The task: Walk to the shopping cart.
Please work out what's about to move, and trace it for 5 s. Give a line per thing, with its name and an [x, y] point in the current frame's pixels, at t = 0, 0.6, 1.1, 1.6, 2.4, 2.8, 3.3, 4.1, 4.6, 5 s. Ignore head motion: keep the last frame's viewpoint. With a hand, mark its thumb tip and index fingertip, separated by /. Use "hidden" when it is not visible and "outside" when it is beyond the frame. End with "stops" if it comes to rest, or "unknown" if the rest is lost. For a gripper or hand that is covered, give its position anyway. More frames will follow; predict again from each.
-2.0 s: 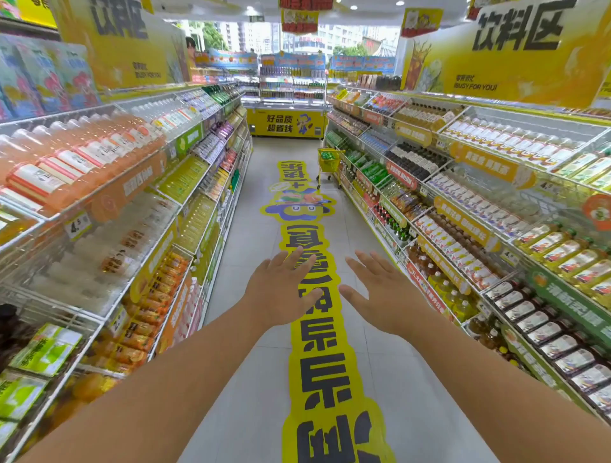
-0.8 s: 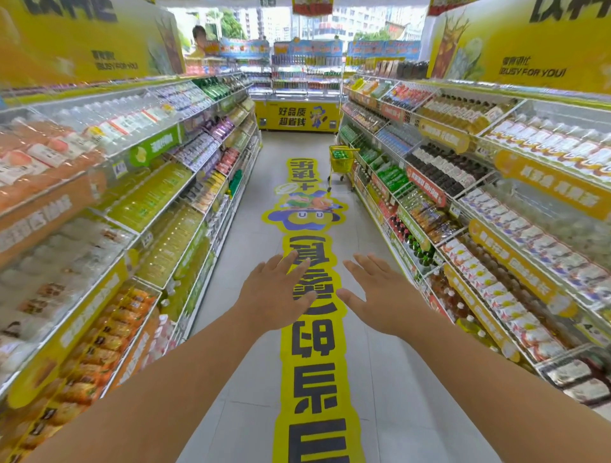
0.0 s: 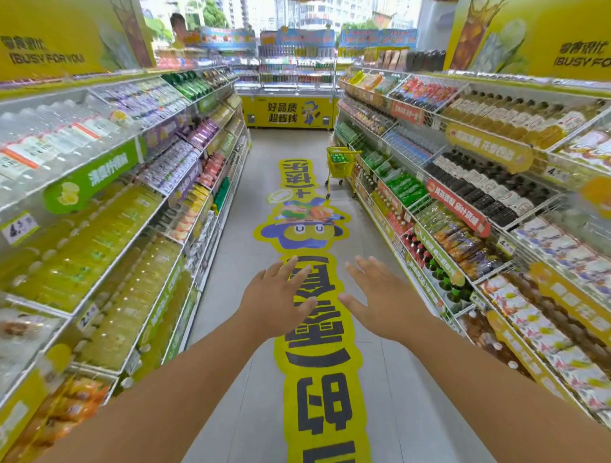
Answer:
left hand: [315, 296]/[308, 261] [329, 207]/[322, 189] [304, 168]/[300, 156] [299, 152]/[297, 142] [299, 131]/[298, 123] [293, 122]/[293, 115] [300, 116]/[300, 109] [306, 107]/[306, 103] [308, 107]/[309, 104] [314, 105]/[316, 102]
right hand: [342, 293]/[347, 260] [345, 198]/[347, 184] [316, 163]/[320, 153] [307, 147]/[311, 139] [305, 127]/[308, 122] [296, 120]/[300, 116] [305, 116]/[308, 112] [309, 110]/[313, 107] [312, 109]/[316, 106] [320, 107]/[324, 105]

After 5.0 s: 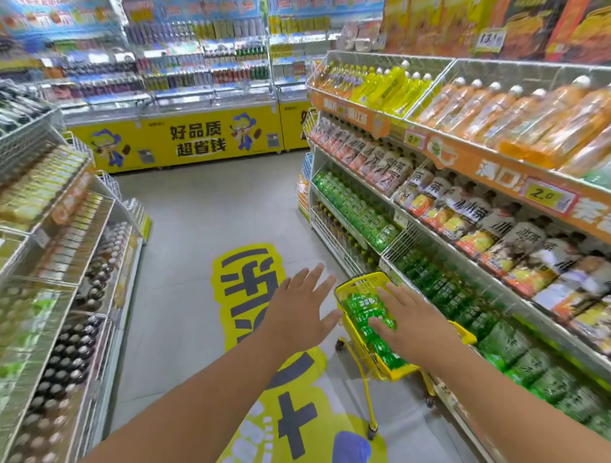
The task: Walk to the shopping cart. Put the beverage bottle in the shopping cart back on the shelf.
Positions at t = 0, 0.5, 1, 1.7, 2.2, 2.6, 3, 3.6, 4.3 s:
green plum tea bottle: hidden hidden hidden [363, 308] [363, 308] [365, 307] [362, 304] [372, 285] [408, 258]
green plum tea bottle: hidden hidden hidden [369, 315] [369, 315] [368, 315] [367, 309] [378, 295] [421, 266]
left hand: [339, 309]/[332, 273] [347, 245]/[349, 224] [365, 230]/[376, 215] [376, 253]/[386, 244] [368, 291]/[373, 281] [370, 307]/[368, 293] [368, 303]/[365, 298] [374, 286]/[378, 280] [412, 260]/[411, 254]
right hand: [370, 315]/[379, 281] [367, 253]/[382, 237] [383, 237]/[404, 232] [385, 257]/[403, 260] [379, 291]/[394, 301] [374, 302]/[392, 316] [370, 298]/[389, 308] [372, 287]/[387, 296] [422, 258]/[440, 270]

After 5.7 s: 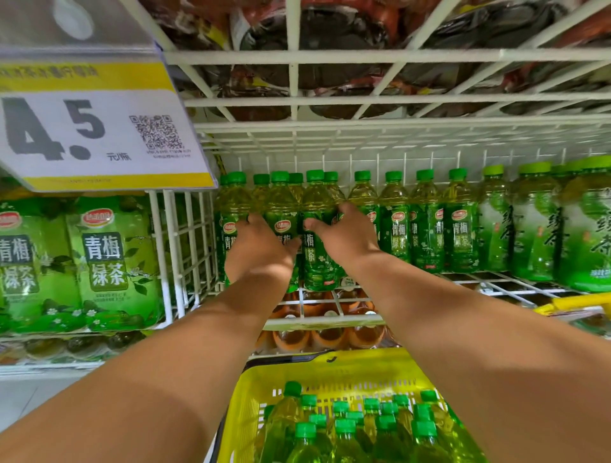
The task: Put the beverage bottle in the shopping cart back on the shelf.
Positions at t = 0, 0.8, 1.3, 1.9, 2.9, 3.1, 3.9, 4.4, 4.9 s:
green plum tea bottle: hidden outside outside outside [326, 376] [339, 316] [353, 228] [354, 224] [353, 223]
green plum tea bottle: hidden outside outside outside [454, 416] [458, 332] [406, 231] [397, 226] [393, 226]
left hand: [299, 239]/[257, 223] [324, 322]/[296, 263] outside/[320, 404] outside [366, 389]/[308, 350] [378, 316]/[313, 287] [379, 232]/[334, 228] [374, 233]/[340, 228] [372, 233]/[350, 242]
right hand: [306, 219]/[335, 212] [337, 310]/[364, 252] outside/[422, 389] outside [417, 450]/[442, 430] [420, 352]/[440, 326] [386, 240]/[418, 217] [381, 240]/[413, 212] [382, 240]/[410, 210]

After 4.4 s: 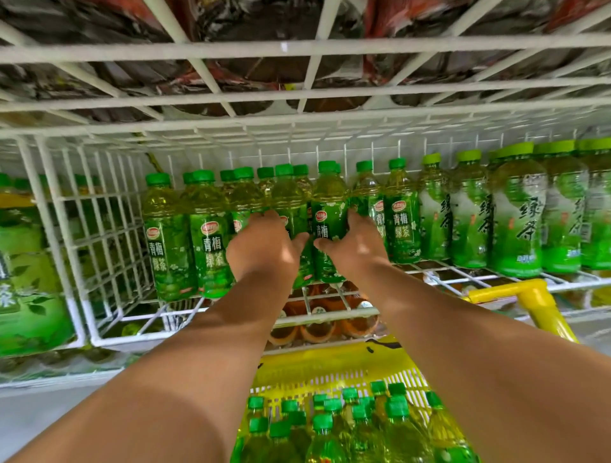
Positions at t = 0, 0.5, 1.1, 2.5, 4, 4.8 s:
green plum tea bottle: hidden hidden outside outside [388, 221] [372, 214]
green plum tea bottle: [405, 439] [405, 439] [405, 439] outside [445, 215] [408, 214]
left hand: [308, 231]/[274, 226] [307, 230]/[286, 241] [307, 289]/[278, 244] outside [416, 220]/[364, 219] [384, 221]/[343, 211]
right hand: [316, 236]/[351, 205] [318, 236]/[348, 203] [337, 281]/[361, 236] outside [438, 223]/[465, 210] [391, 224]/[416, 214]

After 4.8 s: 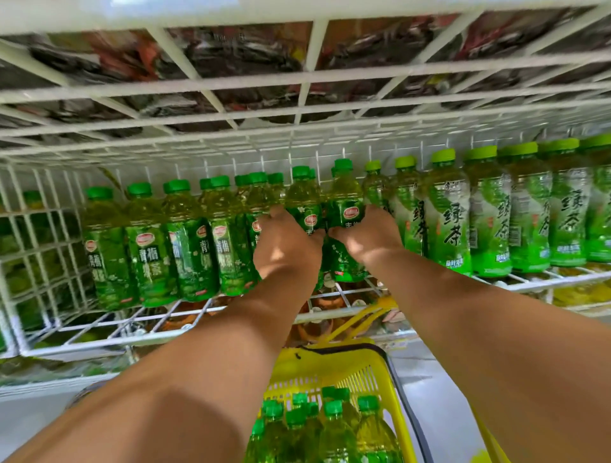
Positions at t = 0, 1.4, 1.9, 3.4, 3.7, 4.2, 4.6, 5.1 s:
green plum tea bottle: outside outside outside outside [77, 418] [45, 273] [57, 257] [55, 254]
green plum tea bottle: [377, 439] [377, 439] [377, 439] outside [232, 436] [110, 274] [115, 253] [116, 250]
left hand: [319, 228]/[281, 219] [305, 276]/[278, 249] [245, 440]/[219, 377] outside [90, 443]/[57, 410] [54, 285]/[10, 296] [65, 265]/[23, 260] [55, 276]/[18, 264]
right hand: [326, 230]/[354, 220] [325, 266]/[352, 228] [304, 426]/[326, 350] outside outside/[195, 455] [67, 301]/[105, 292] [75, 272]/[123, 249] [94, 277]/[137, 256]

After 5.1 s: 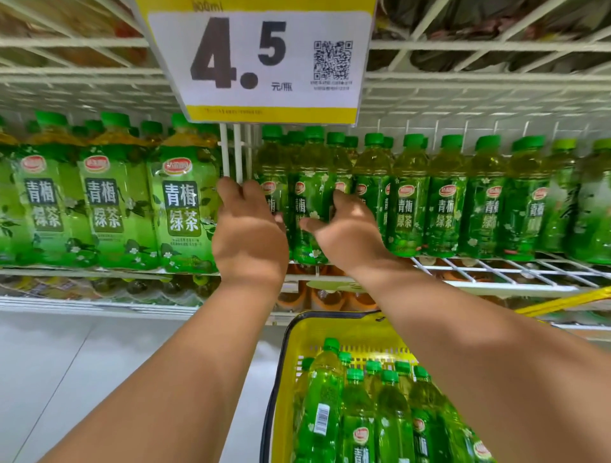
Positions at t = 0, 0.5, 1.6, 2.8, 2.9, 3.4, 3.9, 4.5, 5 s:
green plum tea bottle: [322, 406] [322, 406] [330, 398] [391, 375] [400, 344] [354, 197] [352, 192] stops
green plum tea bottle: hidden [476, 447] outside [514, 420] [517, 388] [436, 208] [399, 197] stops
left hand: [275, 211]/[247, 194] [308, 266]/[289, 234] [357, 435]/[325, 382] [426, 420]/[380, 371] [439, 377]/[386, 333] [379, 215]/[340, 208] [376, 219]/[330, 201] [385, 292]/[361, 237] [405, 433]/[373, 363]
right hand: [300, 218]/[326, 204] [313, 226]/[343, 192] outside/[494, 419] outside/[502, 430] [485, 418]/[502, 388] [417, 226]/[443, 230] [380, 222]/[412, 204] [429, 296]/[457, 243] [500, 455]/[515, 389]

